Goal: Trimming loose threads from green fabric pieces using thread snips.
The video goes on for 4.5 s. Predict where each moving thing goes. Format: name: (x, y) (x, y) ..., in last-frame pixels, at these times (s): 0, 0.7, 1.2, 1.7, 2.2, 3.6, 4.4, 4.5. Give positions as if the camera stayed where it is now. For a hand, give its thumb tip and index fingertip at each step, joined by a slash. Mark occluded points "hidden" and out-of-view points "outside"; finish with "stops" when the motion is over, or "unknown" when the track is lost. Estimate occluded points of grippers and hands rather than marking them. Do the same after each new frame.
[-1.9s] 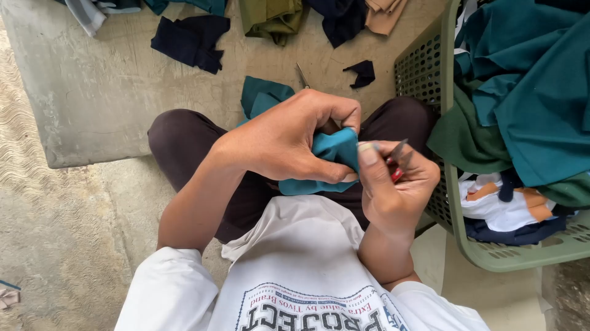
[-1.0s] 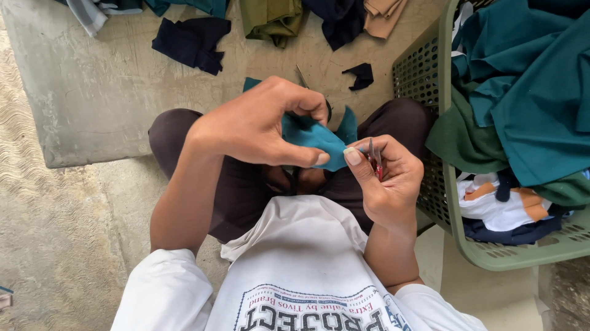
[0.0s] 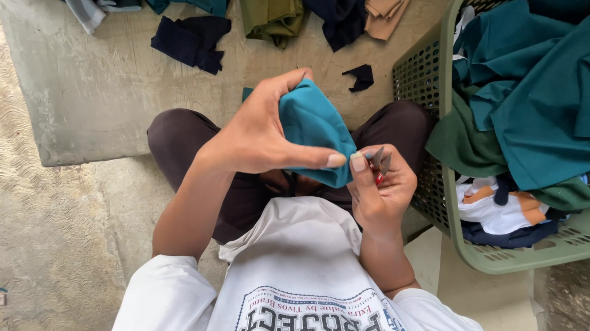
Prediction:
teal fabric piece: (313, 127) (312, 128) (315, 125) (320, 127) (322, 128) (326, 129) stops
red-handled thread snips: (380, 169) (408, 151) (385, 173) (358, 175) (359, 173) stops
left hand: (336, 163)/(308, 119) (337, 162)/(307, 120) (340, 157)/(311, 115) (346, 156)/(317, 114) (349, 157)/(317, 115) (350, 160)/(324, 119) stops
right hand: (358, 164)/(360, 165) (419, 152)/(397, 154) (425, 171)/(371, 130) (365, 171)/(347, 148) (366, 169)/(347, 154) (369, 171)/(354, 154) (369, 172)/(356, 154) (370, 173)/(357, 149)

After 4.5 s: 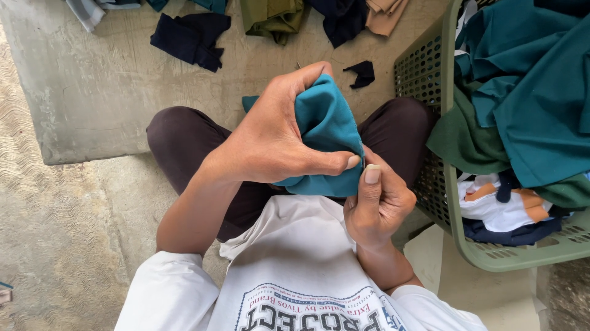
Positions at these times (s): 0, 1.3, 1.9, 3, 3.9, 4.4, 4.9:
left hand: (351, 163)/(322, 121) (355, 166)/(331, 121) (355, 169)/(331, 125) (352, 170)/(327, 126) stops

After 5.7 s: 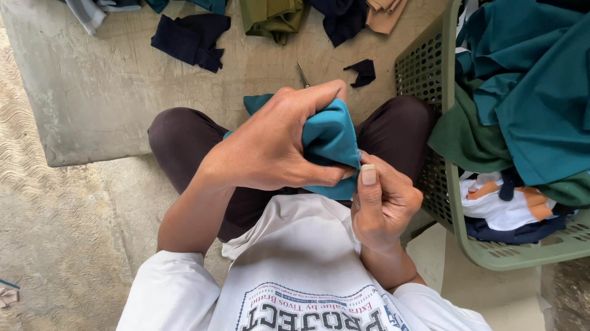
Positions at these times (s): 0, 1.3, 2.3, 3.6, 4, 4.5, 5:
teal fabric piece: (329, 141) (313, 121) (307, 122) (314, 119) (319, 111) (336, 123) (332, 116)
red-handled thread snips: (360, 177) (405, 138) (374, 144) (401, 155) (417, 154) (456, 71) (517, 72)
left hand: (346, 177)/(325, 135) (342, 151)/(307, 116) (318, 146)/(302, 114) (258, 105)/(280, 113) (259, 85)/(247, 82) (259, 142)/(259, 134) (251, 119)/(236, 111)
right hand: (366, 174)/(356, 155) (384, 140)/(376, 116) (343, 139)/(342, 137) (375, 113)/(372, 139) (395, 106)/(409, 136) (420, 89)/(418, 72) (465, 86)/(474, 70)

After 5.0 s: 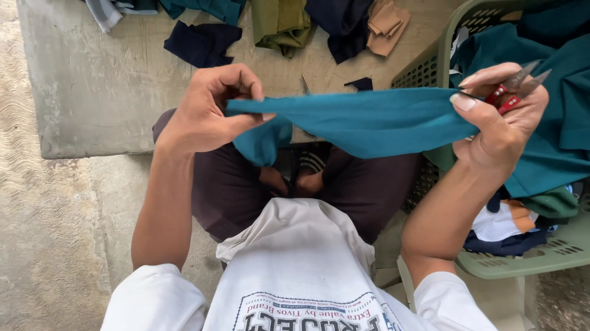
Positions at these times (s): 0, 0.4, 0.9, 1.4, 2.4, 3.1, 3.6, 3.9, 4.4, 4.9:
teal fabric piece: (346, 120) (341, 119) (308, 146) (322, 154) (314, 146) (288, 139) (263, 134) (254, 133) (202, 134) (167, 106)
red-handled thread snips: (512, 91) (475, 116) (419, 176) (390, 171) (407, 127) (385, 133) (419, 107) (432, 104) (549, 115) (585, 156)
left hand: (270, 117)/(258, 107) (277, 105)/(280, 105) (295, 113)/(255, 101) (333, 146)/(302, 121) (334, 166)/(305, 129) (305, 151)/(267, 113) (285, 149)/(241, 114) (274, 148)/(233, 112) (153, 112)/(89, 93) (125, 63)/(68, 58)
right hand: (465, 102)/(474, 87) (438, 125)/(441, 99) (390, 179)/(390, 169) (367, 182)/(358, 149) (376, 119)/(371, 107) (346, 140)/(350, 137) (387, 102)/(386, 102) (403, 92)/(400, 92) (545, 83)/(534, 84) outside/(575, 111)

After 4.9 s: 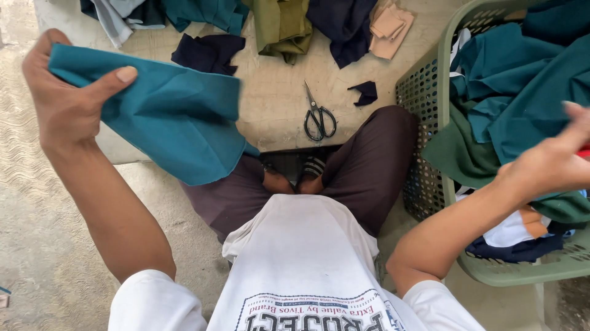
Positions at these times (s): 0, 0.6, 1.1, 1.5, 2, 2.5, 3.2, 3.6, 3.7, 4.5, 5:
teal fabric piece: (171, 112) (274, 127) (294, 143) (290, 146) (278, 136) (284, 145) (289, 148) (288, 146) (288, 146) (285, 145) (283, 140)
red-handled thread snips: (583, 153) (355, 134) (349, 136) (366, 123) (359, 147) (346, 170) (339, 166) (338, 164) (338, 164) (342, 160) (359, 156)
left hand: (131, 72)/(77, 69) (297, 148)/(270, 114) (316, 167)/(291, 133) (308, 160)/(279, 128) (296, 141)/(259, 115) (309, 164)/(270, 117) (315, 162)/(277, 122) (316, 163)/(280, 121) (316, 162)/(282, 120) (318, 160)/(279, 122) (317, 156)/(279, 119)
right hand: (588, 115)/(571, 108) (318, 140)/(317, 108) (311, 135)/(310, 129) (321, 143)/(319, 126) (326, 157)/(325, 142) (354, 167)/(327, 151) (347, 168)/(328, 150) (346, 168)/(331, 151) (344, 168)/(329, 150) (351, 162)/(331, 146) (326, 164)/(330, 128)

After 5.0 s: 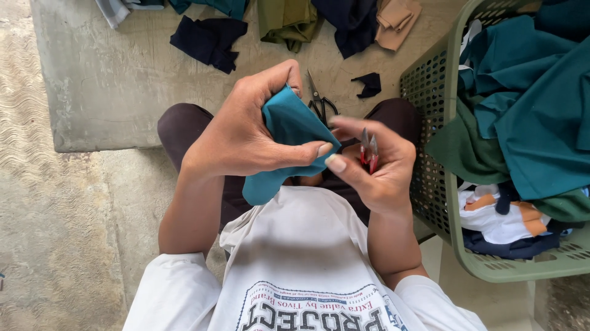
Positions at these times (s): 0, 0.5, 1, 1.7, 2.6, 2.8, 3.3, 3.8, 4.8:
teal fabric piece: (291, 136) (289, 135) (285, 133) (176, 112) (225, 95) (243, 94) (247, 73) (248, 46) (279, 57)
red-handled thread snips: (369, 154) (374, 148) (397, 128) (547, 146) (395, 123) (374, 108) (359, 139) (381, 158) (401, 166)
left hand: (327, 154)/(288, 114) (321, 152)/(282, 111) (316, 150)/(277, 113) (134, 53)/(62, 16) (262, 105)/(210, 63) (278, 117)/(232, 60) (255, 62)/outside (223, 36)/(205, 8) unknown
right hand: (333, 161)/(339, 123) (335, 161)/(340, 118) (368, 124)/(364, 122) (548, 118)/(534, 121) (356, 135)/(366, 97) (340, 134)/(339, 86) (333, 154)/(340, 147) (352, 169)/(354, 165) (360, 172)/(367, 140)

